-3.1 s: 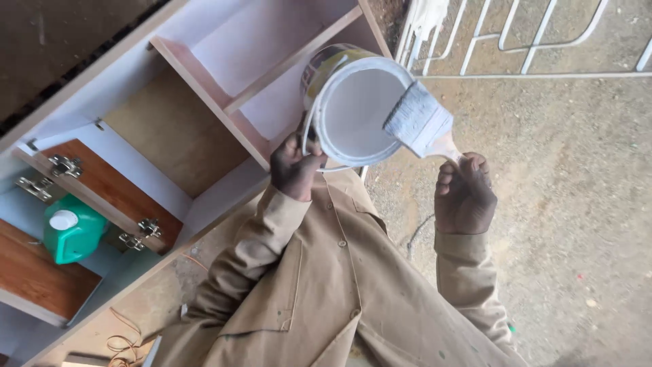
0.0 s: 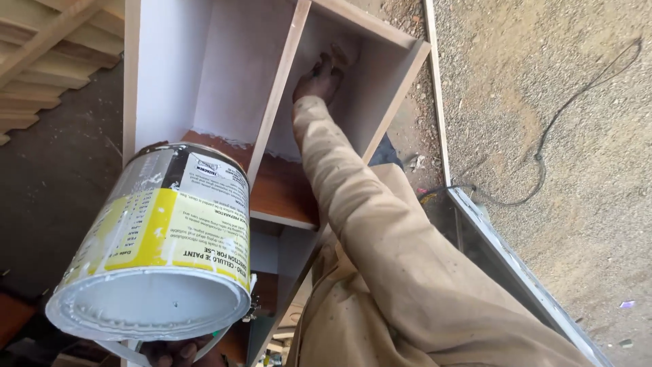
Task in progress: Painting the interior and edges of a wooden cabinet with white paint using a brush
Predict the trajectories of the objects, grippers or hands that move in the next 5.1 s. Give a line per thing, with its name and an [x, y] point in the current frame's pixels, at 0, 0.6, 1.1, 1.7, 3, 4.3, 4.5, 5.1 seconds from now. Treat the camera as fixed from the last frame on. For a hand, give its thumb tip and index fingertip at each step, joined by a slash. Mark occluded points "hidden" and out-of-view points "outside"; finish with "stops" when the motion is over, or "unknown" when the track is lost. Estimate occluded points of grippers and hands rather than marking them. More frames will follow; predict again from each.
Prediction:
open paint can with yellow label: hidden hidden hidden [179, 291] [235, 272] [228, 282] [237, 265] [254, 266]
wooden-handled paintbrush: [334, 57] [318, 48] [336, 63] [404, 118] [229, 327] [241, 307] [245, 364] outside
right hand: [319, 68]/[321, 53] [311, 53]/[307, 45] [314, 66]/[309, 71] [445, 135]/[438, 113] [246, 338]/[261, 311] [267, 317]/[282, 292] outside/[272, 365] outside

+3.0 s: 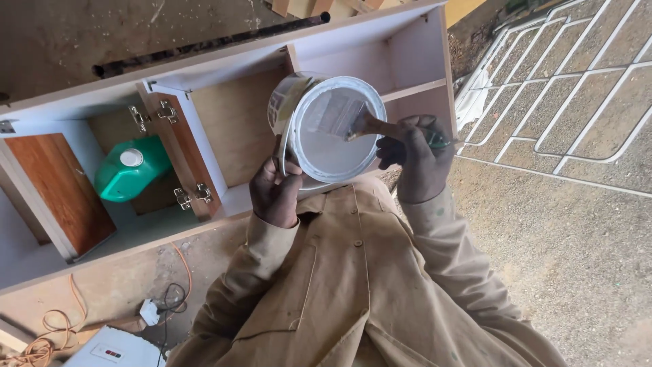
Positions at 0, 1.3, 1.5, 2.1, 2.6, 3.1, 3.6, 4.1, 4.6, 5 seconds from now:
open paint can with yellow label: [329, 126] [321, 126] [321, 129] [331, 137] [368, 139] [368, 146] [329, 143] [320, 168] [324, 167] [323, 163]
wooden-handled paintbrush: [367, 122] [377, 123] [372, 138] [358, 160] [400, 160] [460, 195] [426, 194] [428, 187] [440, 180] [415, 187]
left hand: [292, 183]/[293, 178] [288, 175]/[286, 172] [286, 179]/[283, 176] [288, 180]/[286, 173] [320, 176]/[320, 171] [326, 183]/[322, 175] [298, 203]/[288, 195] [300, 230]/[290, 222] [304, 231]/[293, 224] [301, 226]/[290, 202]
right hand: [400, 123]/[403, 126] [418, 124]/[421, 126] [389, 148]/[405, 141] [378, 184]/[386, 175] [426, 174]/[426, 175] [481, 214]/[484, 206] [436, 205]/[436, 202] [440, 194]/[439, 192] [449, 188]/[448, 186] [427, 192]/[424, 191]

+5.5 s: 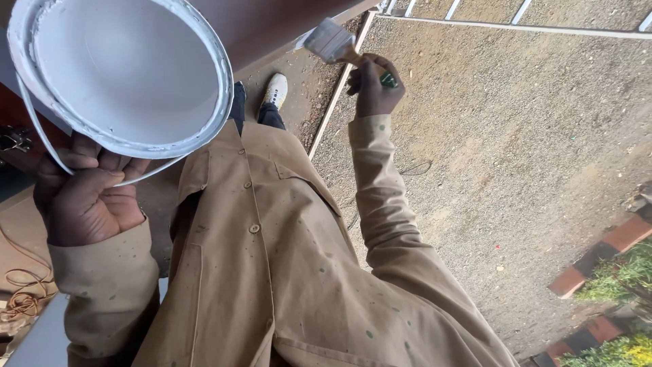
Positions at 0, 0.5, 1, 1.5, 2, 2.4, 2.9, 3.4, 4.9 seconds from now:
open paint can with yellow label: [120, 68] [124, 74] [130, 73] [137, 73] [143, 76] [137, 74] [139, 75] [144, 78] [154, 67]
wooden-handled paintbrush: [349, 54] [388, 38] [388, 34] [371, 46] [359, 43] [303, 68] [346, 40] [375, 38] [368, 43]
left hand: [119, 179]/[84, 176] [121, 183]/[85, 179] [123, 183]/[89, 177] [127, 181]/[96, 170] [128, 181]/[101, 169] [126, 183]/[98, 168] [128, 183]/[99, 168] [130, 182]/[99, 171] [138, 178]/[110, 162]
right hand: [366, 62]/[365, 56] [397, 48]/[398, 43] [399, 48]/[400, 44] [377, 61]/[377, 55] [367, 56]/[368, 50] [313, 86]/[313, 77] [363, 53]/[362, 47] [382, 49]/[382, 43] [381, 48]/[378, 45]

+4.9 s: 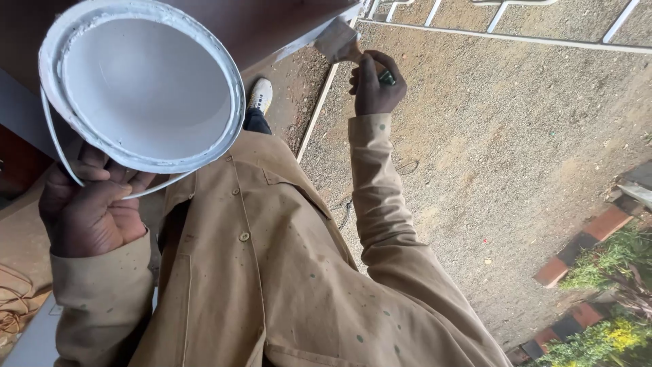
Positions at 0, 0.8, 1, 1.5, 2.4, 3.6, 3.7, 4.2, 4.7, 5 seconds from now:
open paint can with yellow label: [141, 85] [138, 79] [139, 82] [148, 88] [233, 83] [232, 81] [217, 79] [134, 75] [144, 80] [144, 80]
wooden-handled paintbrush: [352, 52] [364, 47] [390, 35] [381, 37] [239, 93] [383, 89] [402, 71] [365, 49] [356, 51] [362, 48]
left hand: [128, 194]/[99, 180] [121, 178]/[90, 172] [123, 189]/[91, 178] [130, 187]/[101, 179] [202, 161]/[200, 162] [200, 154]/[191, 150] [190, 159]/[178, 152] [125, 176]/[104, 170] [127, 171]/[108, 174] [130, 182]/[107, 171]
right hand: [365, 56]/[362, 54] [381, 52]/[379, 47] [398, 44]/[396, 39] [395, 46]/[393, 40] [236, 94]/[241, 90] [413, 106]/[405, 93] [426, 89]/[422, 80] [379, 57]/[379, 52] [375, 55]/[376, 49] [383, 55]/[382, 49]

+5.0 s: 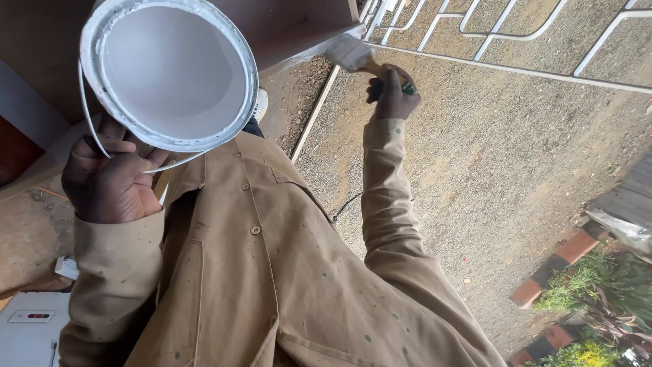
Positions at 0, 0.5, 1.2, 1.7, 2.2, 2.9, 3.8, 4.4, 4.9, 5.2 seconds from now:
open paint can with yellow label: [169, 72] [165, 81] [164, 98] [177, 111] [184, 120] [107, 97] [90, 86] [83, 82] [64, 86] [51, 87]
wooden-handled paintbrush: [367, 64] [387, 51] [401, 42] [399, 42] [344, 59] [319, 74] [300, 82] [267, 98] [271, 103] [277, 97]
left hand: [143, 169]/[124, 155] [138, 169]/[120, 164] [143, 193]/[121, 188] [159, 199]/[136, 193] [162, 210]/[142, 203] [80, 196]/[51, 183] [50, 180]/[23, 167] [39, 181]/[13, 163] [19, 180]/outside [7, 181]/outside
right hand: [386, 72]/[385, 66] [401, 59]/[400, 56] [411, 53]/[408, 49] [406, 51]/[408, 46] [355, 65]/[357, 60] [329, 83]/[328, 78] [311, 88]/[307, 87] [286, 100]/[285, 98] [285, 104]/[283, 102] [293, 106]/[293, 100]

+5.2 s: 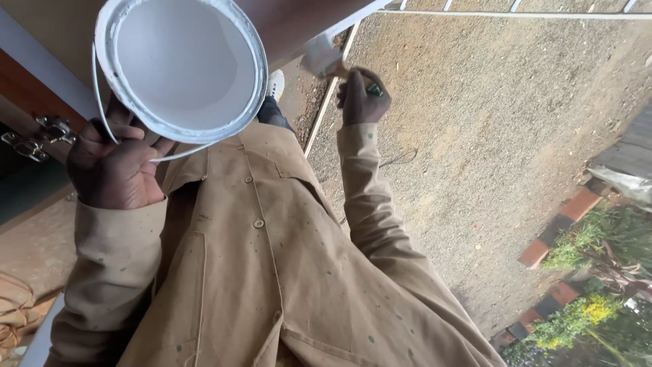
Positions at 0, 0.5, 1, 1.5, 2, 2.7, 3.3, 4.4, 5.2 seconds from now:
open paint can with yellow label: [181, 63] [181, 65] [192, 67] [205, 66] [228, 66] [230, 65] [228, 68] [114, 48] [126, 43]
wooden-handled paintbrush: [337, 67] [354, 60] [362, 53] [380, 44] [371, 83] [253, 75] [268, 76] [309, 103] [296, 96]
left hand: [150, 153]/[132, 139] [147, 155]/[129, 143] [155, 155]/[138, 145] [164, 151]/[151, 140] [188, 137]/[176, 131] [194, 133]/[194, 130] [191, 134]/[194, 129] [94, 136]/[68, 129] [96, 141]/[75, 122]
right hand: [353, 74]/[352, 69] [368, 71]/[368, 67] [373, 64]/[374, 59] [388, 59]/[392, 53] [405, 93]/[407, 91] [261, 77]/[264, 68] [292, 75]/[294, 69] [325, 112]/[323, 110] [313, 102]/[310, 100]

